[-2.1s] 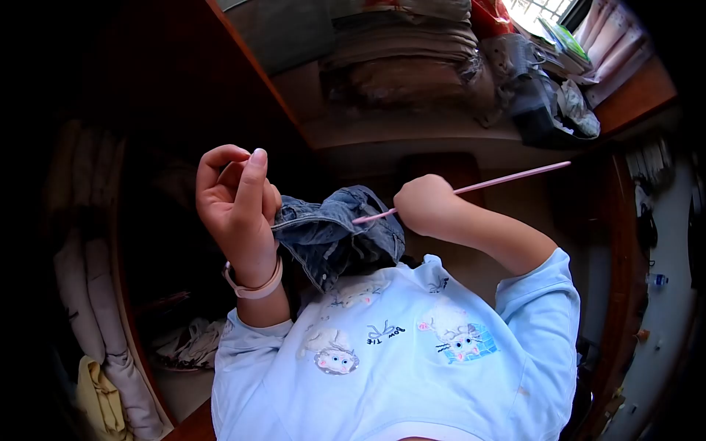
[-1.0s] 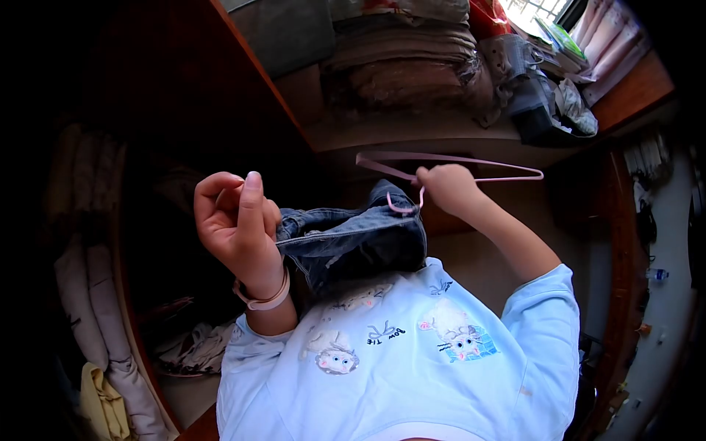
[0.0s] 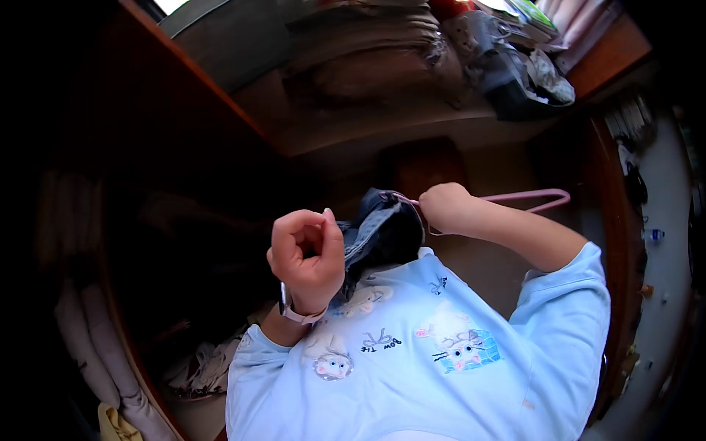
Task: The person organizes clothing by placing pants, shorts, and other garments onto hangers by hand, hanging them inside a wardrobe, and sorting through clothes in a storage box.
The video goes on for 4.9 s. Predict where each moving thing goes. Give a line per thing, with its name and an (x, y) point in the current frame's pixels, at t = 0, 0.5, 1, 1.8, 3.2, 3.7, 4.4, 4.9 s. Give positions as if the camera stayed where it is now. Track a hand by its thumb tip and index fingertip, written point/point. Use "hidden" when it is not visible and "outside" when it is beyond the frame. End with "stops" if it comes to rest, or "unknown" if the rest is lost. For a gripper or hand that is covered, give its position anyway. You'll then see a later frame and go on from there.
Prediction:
blue denim jeans: (377, 234) (392, 237) (408, 235) (385, 245) (371, 257) (379, 211) (368, 191) (354, 155)
pink clothes hanger: (485, 203) (506, 193) (518, 248) (474, 167) (477, 158) (477, 172) (462, 179) (470, 161)
left hand: (332, 214)/(319, 221) (372, 217)/(367, 205) (397, 202)/(393, 202) (377, 226)/(381, 216) (370, 232)/(370, 233) (379, 227)/(367, 207) (316, 202)/(314, 182) (301, 186)/(292, 137)
right hand: (438, 222)/(438, 216) (461, 220)/(460, 217) (474, 242)/(476, 242) (463, 177)/(472, 177) (422, 178)/(423, 196) (421, 157)/(427, 185) (479, 120)/(468, 148) (486, 95)/(460, 121)

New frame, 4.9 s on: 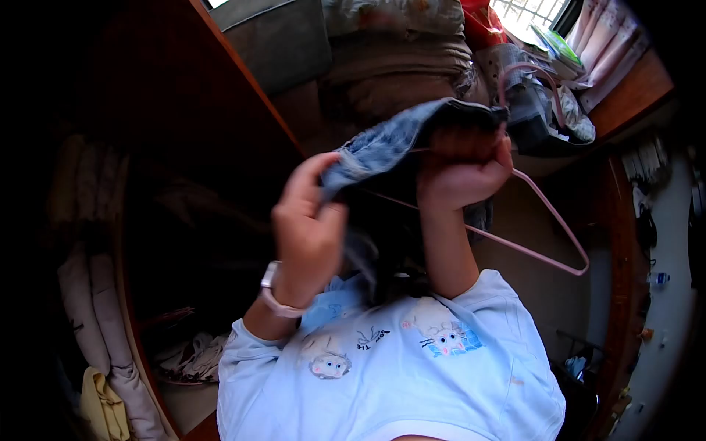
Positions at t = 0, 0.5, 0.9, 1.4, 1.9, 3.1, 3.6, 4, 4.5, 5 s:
blue denim jeans: (386, 176) (367, 171) (353, 144) (349, 187) (318, 202) (309, 254) (279, 231) (235, 231) (192, 206) (180, 249)
pink clothes hanger: (485, 193) (480, 163) (423, 108) (322, 157) (315, 177) (236, 218) (237, 193) (194, 195) (167, 169) (179, 213)
left hand: (335, 196)/(333, 152) (340, 179)/(334, 162) (291, 132)/(277, 119) (216, 166)/(212, 158) (212, 185)/(209, 180) (216, 211)/(210, 214) (216, 209)/(176, 223) (215, 225)/(211, 218) (196, 218)/(187, 221) (168, 303)/(163, 290)
right hand: (505, 136)/(480, 157) (470, 114)/(446, 107) (389, 205)/(426, 176) (484, 181)/(489, 171) (385, 245)/(383, 232) (379, 253)/(367, 230) (312, 229)/(317, 236) (253, 234)/(266, 240) (221, 222)/(227, 227) (211, 181)/(188, 162)

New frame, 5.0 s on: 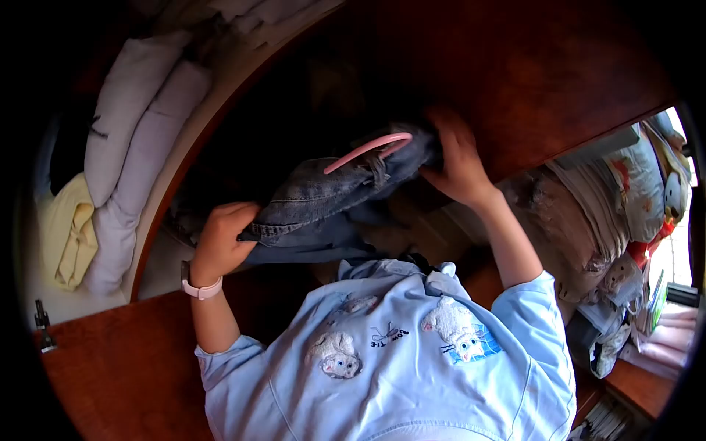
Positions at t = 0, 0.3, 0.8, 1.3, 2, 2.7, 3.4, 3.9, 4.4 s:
blue denim jeans: (331, 198) (348, 219) (392, 203) (322, 130) (293, 122) (297, 126) (371, 199) (364, 233) (274, 216)
pink clothes hanger: (370, 160) (410, 188) (387, 136) (301, 86) hidden hidden (386, 166) (358, 229) (247, 207)
bunch of pink and blue hangers: hidden hidden (219, 171) (219, 171) hidden hidden (219, 179) (270, 143) (251, 123)
left hand: (256, 234)/(262, 213) (271, 207)/(277, 185) (372, 176)/(358, 161) (239, 132)/(223, 137) (231, 154)/(225, 150) (256, 137)/(238, 125) (225, 177)/(212, 168) (264, 127)/(239, 116) (242, 238)/(249, 231)
right hand: (426, 161)/(432, 118) (443, 249)/(445, 246) (415, 263)/(403, 230) (317, 143)/(318, 133) (269, 89)/(270, 70) (260, 77)/(263, 62) (413, 251)/(407, 235) (399, 290)/(388, 276) (269, 259)/(261, 246)

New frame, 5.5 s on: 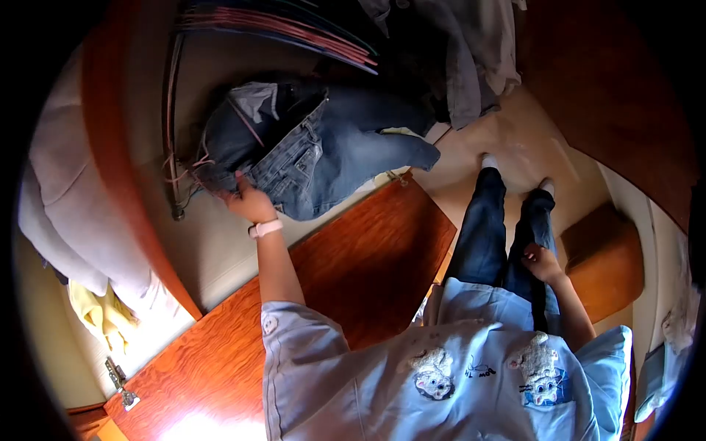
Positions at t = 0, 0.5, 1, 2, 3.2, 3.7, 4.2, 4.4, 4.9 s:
blue denim jeans: (303, 149) (295, 147) (285, 151) (261, 134) stops
pink clothes hanger: (232, 138) (222, 149) (224, 146) (239, 128) (239, 128) (239, 128) hidden hidden hidden
white lace-trimmed pants: (491, 44) (491, 44) (491, 44) (491, 44) (491, 44) (491, 44) (491, 44) outside (466, 7)
left hand: (235, 171)/(221, 175) (220, 185)/(215, 192) (230, 172)/(219, 181) (321, 129)/(312, 129) (278, 109)/(271, 108) (372, 95)/(357, 83) unknown
right hand: (524, 259)/(526, 253) (528, 247)/(528, 246) (526, 242)/(528, 243) (547, 262)/(546, 261) (560, 270)/(559, 270) (546, 270)/(549, 270) (540, 251)/(538, 250) (561, 265)/(559, 267) (572, 285)/(572, 284)

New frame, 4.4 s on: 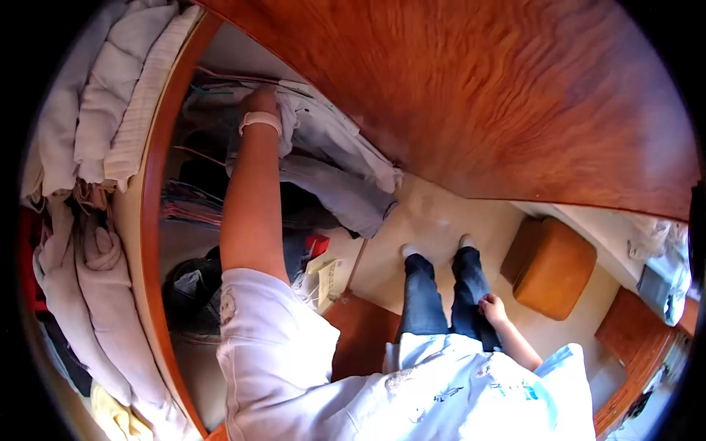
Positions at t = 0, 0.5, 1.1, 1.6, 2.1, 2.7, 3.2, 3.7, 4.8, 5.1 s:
white lace-trimmed pants: (314, 138) (322, 156) (434, 242) (448, 264) (474, 275) (427, 339) (395, 365) (385, 363) (364, 340) (369, 291)
teal clothes hanger: (215, 94) (222, 109) (495, 354) (516, 422) (631, 429) (608, 412) outside outside outside outside
left hand: (272, 80)/(268, 88) (290, 143)/(291, 145) (485, 348)/(481, 333) (405, 306)/(411, 287) (407, 341)/(410, 338) outside outside outside outside outside
right hand: (480, 301)/(480, 303) (500, 308)/(502, 307) (490, 319)/(483, 312) (513, 373)/(507, 363) unknown

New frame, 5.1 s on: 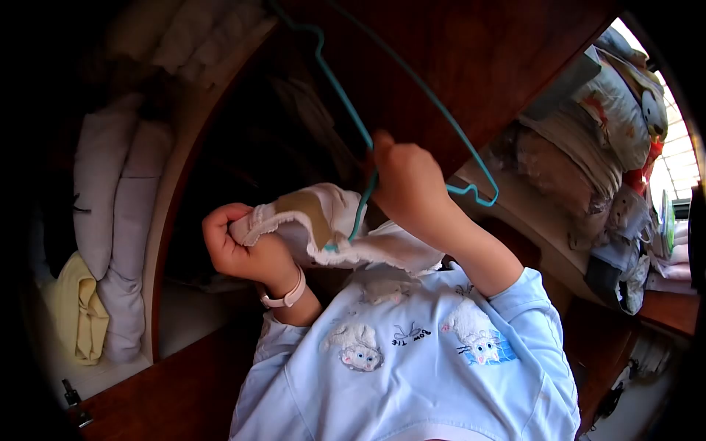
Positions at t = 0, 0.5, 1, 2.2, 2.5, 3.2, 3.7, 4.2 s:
white lace-trimmed pants: (331, 229) (310, 254) (304, 225) (386, 191) (391, 195) (348, 157) (355, 166) (358, 169)
teal clothes hanger: (386, 121) (369, 154) (452, 192) (470, 189) (495, 186) (390, 99) (343, 160) (333, 159)
left hand: (247, 202)/(240, 210) (220, 212)/(213, 215) (217, 235)/(212, 213) (304, 207)/(305, 188) (325, 235)/(316, 232) (287, 151)/(275, 150) (251, 166)/(237, 165) (238, 137)/(229, 141)
right hand: (381, 174)/(382, 158) (345, 241)/(360, 241) (388, 157)/(385, 186) (495, 116)/(474, 126) (514, 112)/(488, 121) (374, 279)/(372, 245) (462, 151)/(460, 140) (470, 201)/(467, 189)

